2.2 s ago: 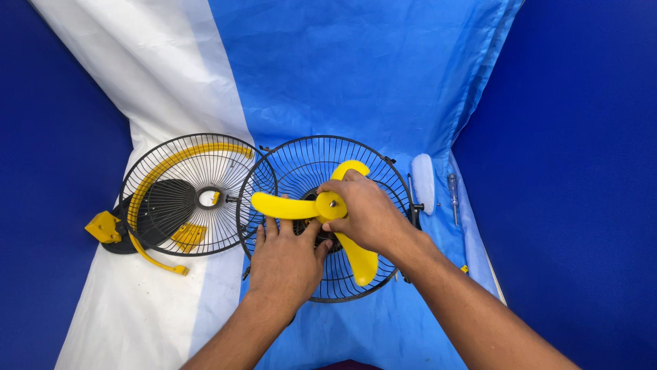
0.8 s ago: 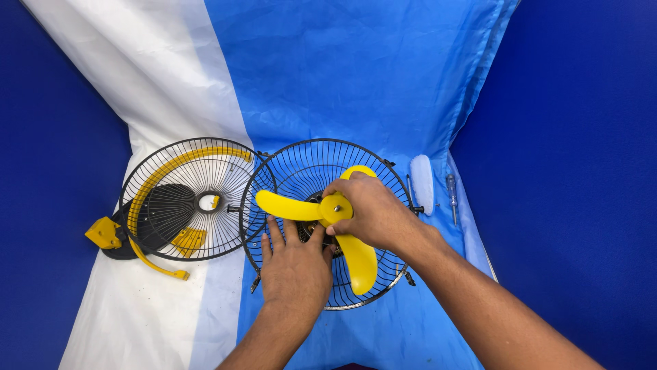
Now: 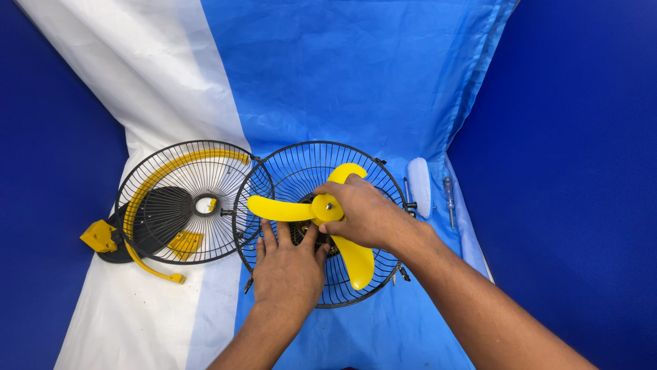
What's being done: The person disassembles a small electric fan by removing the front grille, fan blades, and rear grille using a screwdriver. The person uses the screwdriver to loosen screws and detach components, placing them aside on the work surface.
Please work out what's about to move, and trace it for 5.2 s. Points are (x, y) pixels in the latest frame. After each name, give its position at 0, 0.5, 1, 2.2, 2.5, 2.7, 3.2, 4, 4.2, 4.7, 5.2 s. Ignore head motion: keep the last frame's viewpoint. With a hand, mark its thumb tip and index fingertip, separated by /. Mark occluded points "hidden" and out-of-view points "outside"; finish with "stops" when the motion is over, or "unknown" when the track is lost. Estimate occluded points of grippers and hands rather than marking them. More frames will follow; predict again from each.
yellow three-blade fan propeller: (327, 209) (325, 209) (325, 208) (333, 170) (336, 201) (368, 181) (338, 212) (193, 197) stops
left hand: (325, 248)/(314, 218) (325, 248)/(312, 213) (324, 247)/(312, 219) (320, 244)/(315, 209) (321, 246)/(313, 210) (321, 246)/(313, 211) (324, 247)/(314, 208) (325, 241)/(316, 210) (326, 248)/(319, 215) (268, 228)/(245, 195) (261, 227)/(264, 222)
right hand: (325, 232)/(319, 192) (318, 233)/(311, 196) (314, 232)/(315, 197) (322, 192)/(323, 157) (322, 220)/(324, 185) (360, 190)/(366, 157) (336, 226)/(338, 186) (369, 215)/(367, 194) (351, 233)/(349, 205) (334, 230)/(331, 223) (384, 197)/(395, 169)

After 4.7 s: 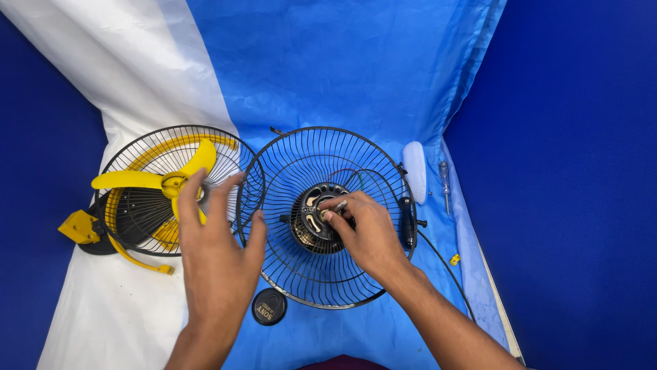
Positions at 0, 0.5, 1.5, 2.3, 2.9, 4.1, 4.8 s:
black rear fan grille with motor: (324, 216) (322, 212) (314, 205) (317, 203) (322, 206) stops
black-handled screwdriver: (407, 217) (407, 217) (407, 217) (413, 213) (471, 202) (314, 153) (312, 143)
left hand: (260, 216)/(234, 181) (253, 214)/(256, 209) (333, 249)/(292, 200) (336, 245)/(297, 192) (339, 251)/(302, 195) stops
right hand: (329, 216)/(325, 210) (380, 182)/(392, 153) (394, 201)/(391, 189) (408, 225)/(423, 215) (499, 147)/(497, 154) (328, 97)/(349, 48) (311, 114)/(328, 71)

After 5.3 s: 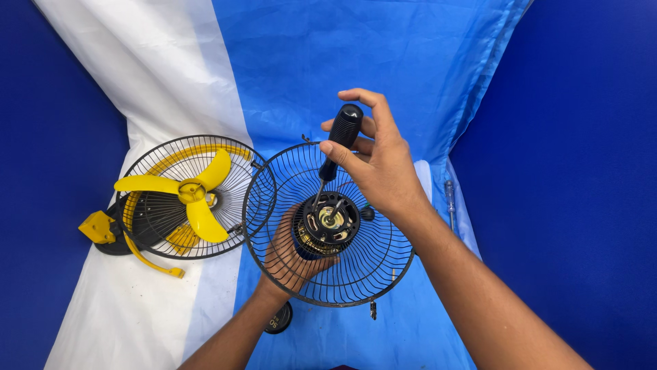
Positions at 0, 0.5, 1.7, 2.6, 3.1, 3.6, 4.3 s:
black-handled screwdriver: (335, 154) (338, 159) (355, 154) (358, 154) (356, 164) (364, 175) (357, 169)
right hand: (324, 147)/(343, 103) (342, 159)/(336, 116) (358, 151)/(365, 109) (362, 152)/(368, 112) (368, 170)/(364, 135) (357, 159)/(398, 173) (356, 177)/(362, 158)

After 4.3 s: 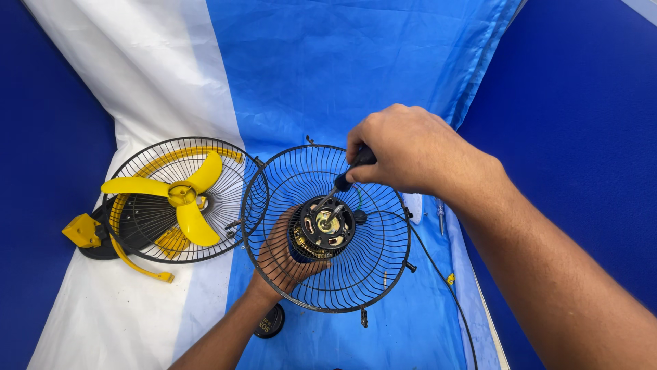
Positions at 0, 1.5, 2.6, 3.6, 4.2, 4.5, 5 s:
right hand: (351, 180)/(357, 162) (337, 180)/(338, 159) (354, 178)/(348, 154) (339, 167)/(369, 153) (350, 175)/(363, 167) (338, 185)/(343, 153) (340, 186)/(348, 157)

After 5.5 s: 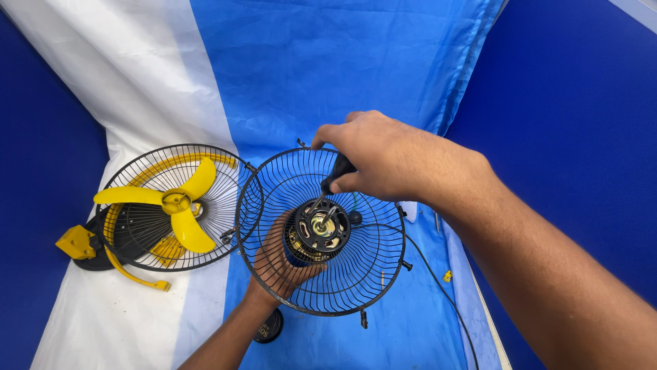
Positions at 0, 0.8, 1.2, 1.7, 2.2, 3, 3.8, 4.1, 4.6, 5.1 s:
black-handled screwdriver: (338, 174) (334, 180) (337, 179) (336, 179) (339, 174) (338, 185) (332, 176) (333, 184) stops
right hand: (327, 182)/(321, 152) (328, 172)/(345, 163) (321, 165)/(352, 154) (322, 162)/(346, 151) (331, 180)/(349, 155) (333, 181)/(358, 169) (335, 192)/(327, 171) (335, 185)/(351, 168) (334, 181)/(359, 166) (329, 187)/(362, 172)

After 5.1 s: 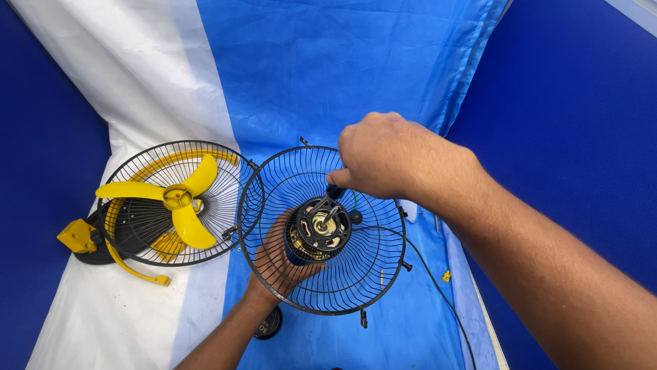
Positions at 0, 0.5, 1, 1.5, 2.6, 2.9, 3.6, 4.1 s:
right hand: (331, 188)/(364, 174) (333, 191)/(361, 182) (334, 200)/(364, 181) (353, 187)/(341, 171) (342, 192)/(362, 178) (344, 198)/(347, 175) (324, 187)/(354, 168) (331, 193)/(342, 170)

